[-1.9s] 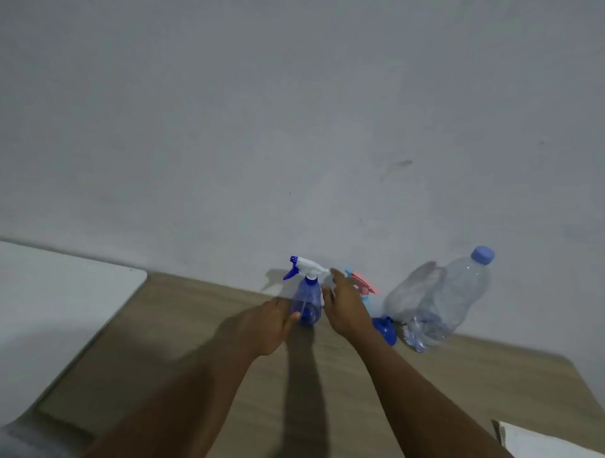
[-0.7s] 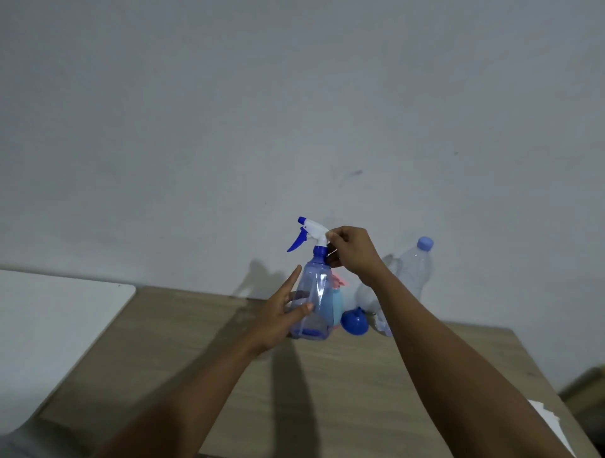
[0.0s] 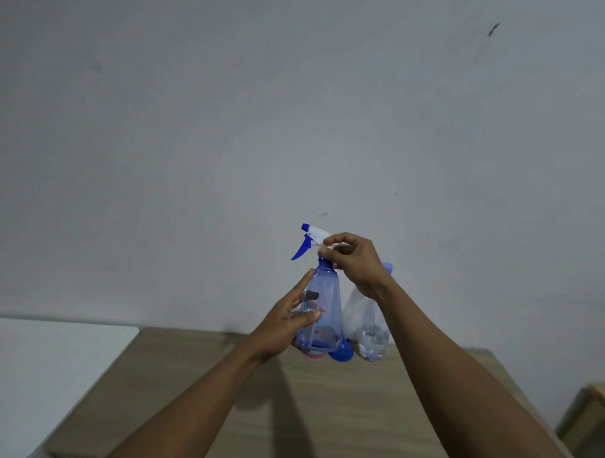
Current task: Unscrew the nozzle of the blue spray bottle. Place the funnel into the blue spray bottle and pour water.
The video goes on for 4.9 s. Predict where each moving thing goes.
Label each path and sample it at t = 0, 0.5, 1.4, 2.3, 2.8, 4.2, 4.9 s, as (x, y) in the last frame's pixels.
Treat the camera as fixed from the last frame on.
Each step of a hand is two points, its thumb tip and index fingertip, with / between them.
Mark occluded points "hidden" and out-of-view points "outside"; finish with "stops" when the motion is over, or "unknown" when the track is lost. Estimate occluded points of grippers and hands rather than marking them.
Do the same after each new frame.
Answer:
translucent blue spray bottle body: (320, 313) (320, 311) (310, 298) (311, 297) (292, 349) (288, 398) (288, 398)
white and blue spray nozzle: (318, 237) (315, 234) (306, 225) (310, 223) (362, 240) (330, 397) (330, 397)
blue plastic funnel: (342, 350) (342, 350) (342, 350) (342, 350) (342, 350) (338, 346) (334, 364)
left hand: (323, 308)/(315, 274) (318, 307)/(312, 275) (311, 297)/(302, 262) (314, 297)/(304, 263) (295, 364)/(287, 324) (292, 416)/(282, 378) (292, 418)/(281, 375)
right hand: (320, 251)/(323, 246) (325, 250)/(322, 241) (316, 240)/(313, 230) (321, 242)/(317, 230) (365, 259)/(363, 248) (341, 355)/(342, 348) (333, 379)/(340, 355)

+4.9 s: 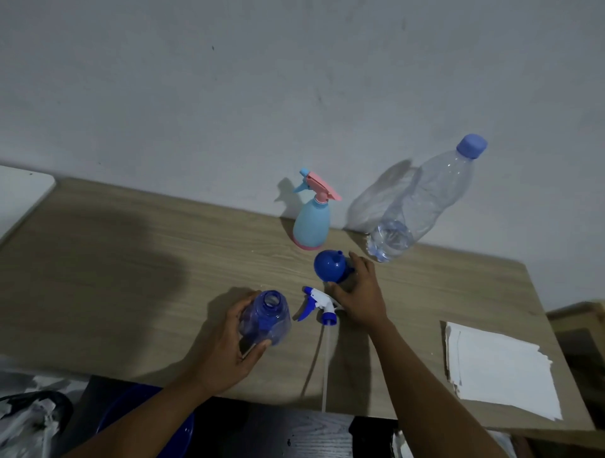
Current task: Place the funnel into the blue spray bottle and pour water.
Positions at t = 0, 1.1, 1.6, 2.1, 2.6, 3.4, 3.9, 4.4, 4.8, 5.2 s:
translucent blue spray bottle body: (265, 319) (268, 319) (266, 323) (264, 334) (264, 334) hidden hidden (269, 329) stops
blue plastic funnel: (332, 266) (350, 277) (312, 282) (276, 301) stops
large clear plastic water bottle: (425, 200) (425, 200) (425, 200) (425, 200) (425, 200) (438, 215) (439, 231) (476, 347) (467, 372) (462, 373)
light blue bottle cap: (472, 145) (472, 145) (472, 145) (472, 145) (472, 145) (474, 147) (471, 178) (533, 278) (516, 319) (599, 365)
left hand: (268, 341)/(256, 292) (267, 342)/(253, 296) (266, 351)/(253, 301) (264, 354)/(254, 305) (257, 357)/(245, 308) (453, 216)/(427, 181) (465, 221)/(440, 189) (504, 342)/(484, 287) (524, 384)/(511, 320) (576, 356)/(598, 325)
right hand: (328, 288)/(343, 258) (364, 279)/(359, 285) (345, 290)/(332, 288) (311, 302)/(298, 302) (332, 297)/(317, 302) (492, 197)/(484, 187) (485, 233)/(487, 191) (549, 353)/(548, 300) (506, 421)/(518, 334) (486, 409)/(502, 328)

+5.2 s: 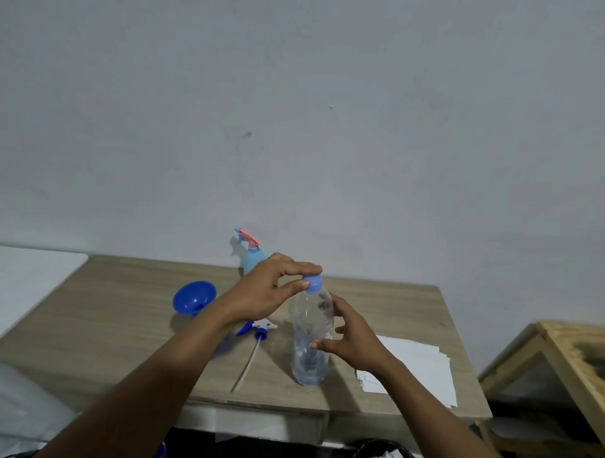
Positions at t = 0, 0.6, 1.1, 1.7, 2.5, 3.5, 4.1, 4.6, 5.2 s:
large clear plastic water bottle: (311, 332) (312, 332) (310, 332) (319, 326) (328, 331) (241, 340) (246, 356) (255, 356) (258, 353)
light blue bottle cap: (313, 281) (312, 278) (308, 278) (281, 286) (289, 363) (281, 364) stops
left hand: (308, 281)/(321, 266) (326, 283)/(312, 274) (330, 286)/(305, 278) (288, 292)/(278, 288) (289, 368)/(291, 359) (190, 316)/(192, 278) (184, 314)/(183, 284) stops
right hand: (309, 343)/(319, 293) (309, 340)/(316, 298) (307, 340)/(314, 298) (311, 339)/(331, 301) (315, 347)/(350, 296) (218, 325)/(232, 266) (212, 331)/(217, 276) (217, 336)/(219, 282) (223, 338)/(225, 282)

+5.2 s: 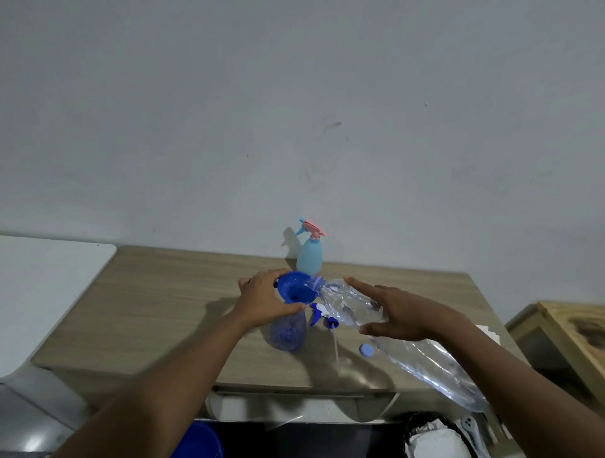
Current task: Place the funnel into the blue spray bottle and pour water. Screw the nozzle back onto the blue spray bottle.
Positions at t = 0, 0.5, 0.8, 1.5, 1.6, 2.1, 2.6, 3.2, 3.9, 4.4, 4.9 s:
translucent blue spray bottle body: (288, 330) (288, 330) (288, 330) (288, 330) (288, 330) (288, 330) (290, 327) (275, 320) (271, 319) (270, 322) (271, 326)
blue plastic funnel: (297, 288) (297, 288) (298, 288) (297, 288) (297, 288) (300, 288) (300, 288) (340, 312) (347, 348) stops
large clear plastic water bottle: (399, 340) (411, 314) (426, 294) (411, 300) stops
left hand: (304, 307)/(298, 276) (307, 306)/(296, 274) (309, 307)/(297, 274) (307, 307)/(295, 275) (307, 306)/(295, 275) (309, 306)/(298, 273) (299, 322)/(287, 285) (286, 314)/(279, 295) (281, 313)/(276, 292) (274, 319)/(271, 294) (270, 331)/(266, 294)
right hand: (360, 328)/(348, 273) (391, 302)/(417, 252) (414, 288)/(467, 257) (398, 299)/(444, 273) (401, 300)/(448, 279) (338, 289)/(332, 297) (322, 289)/(318, 296) (362, 312)/(359, 322) (357, 369)/(353, 367) (332, 314)/(338, 313) (326, 306)/(333, 297)

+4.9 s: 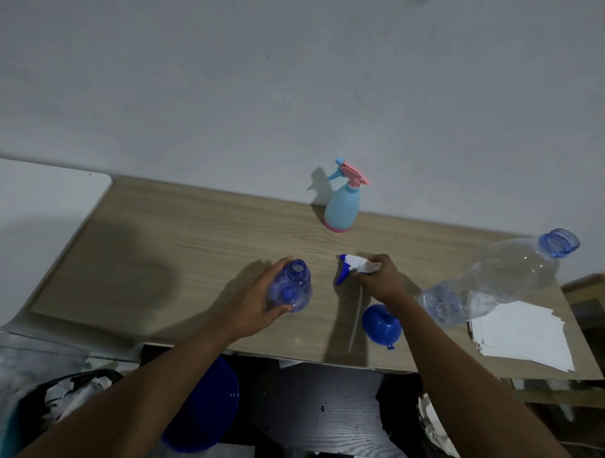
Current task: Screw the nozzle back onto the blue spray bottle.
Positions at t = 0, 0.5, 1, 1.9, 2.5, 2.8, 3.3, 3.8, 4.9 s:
translucent blue spray bottle body: (291, 287) (294, 286) (324, 299) (402, 352) (410, 371) (410, 367) (396, 347) (400, 332) (402, 345)
white and blue spray nozzle: (356, 264) (372, 233) (438, 97) (458, 171) (462, 178) (474, 188) (469, 175) (481, 167) (463, 160)
left hand: (290, 306)/(286, 260) (295, 303)/(288, 260) (316, 295)/(320, 248) (380, 299)/(381, 233) (390, 307)/(393, 233) (390, 305)/(394, 232) (382, 291)/(388, 226) (381, 279)/(393, 218) (401, 311)/(385, 218)
right hand: (358, 274)/(368, 263) (373, 254)/(386, 237) (431, 145)/(460, 118) (449, 212)/(482, 142) (456, 231)/(474, 165) (464, 225)/(485, 180) (459, 225)/(448, 201) (463, 227)/(450, 189) (444, 213)/(439, 172)

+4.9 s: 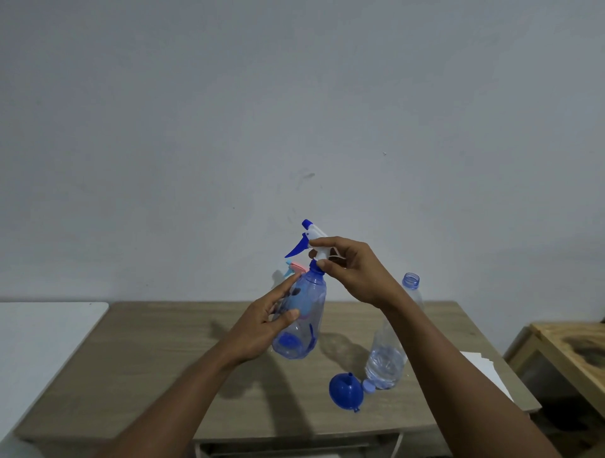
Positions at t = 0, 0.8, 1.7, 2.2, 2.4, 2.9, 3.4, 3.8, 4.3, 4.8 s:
translucent blue spray bottle body: (301, 317) (299, 317) (303, 312) (313, 337) (331, 377) (339, 417) (338, 418) (344, 403) (269, 295) (258, 294)
white and blue spray nozzle: (317, 237) (324, 238) (318, 237) (328, 260) (323, 300) (309, 346) (297, 356) (318, 333) (270, 265) (256, 263)
left hand: (305, 310)/(299, 274) (299, 308)/(300, 273) (307, 310)/(296, 273) (287, 342)/(278, 313) (246, 371)/(229, 350) (241, 404)/(216, 375) (241, 404)/(215, 375) (240, 401)/(216, 374) (238, 388)/(221, 364) (239, 386)/(221, 364)
right hand: (319, 262)/(310, 244) (318, 267)/(315, 247) (310, 257)/(322, 229) (321, 265)/(316, 259) (320, 306)/(309, 301) (302, 344)/(297, 345) (291, 353)/(292, 371) (312, 331)/(317, 340) (274, 271)/(273, 271) (260, 268)/(262, 263)

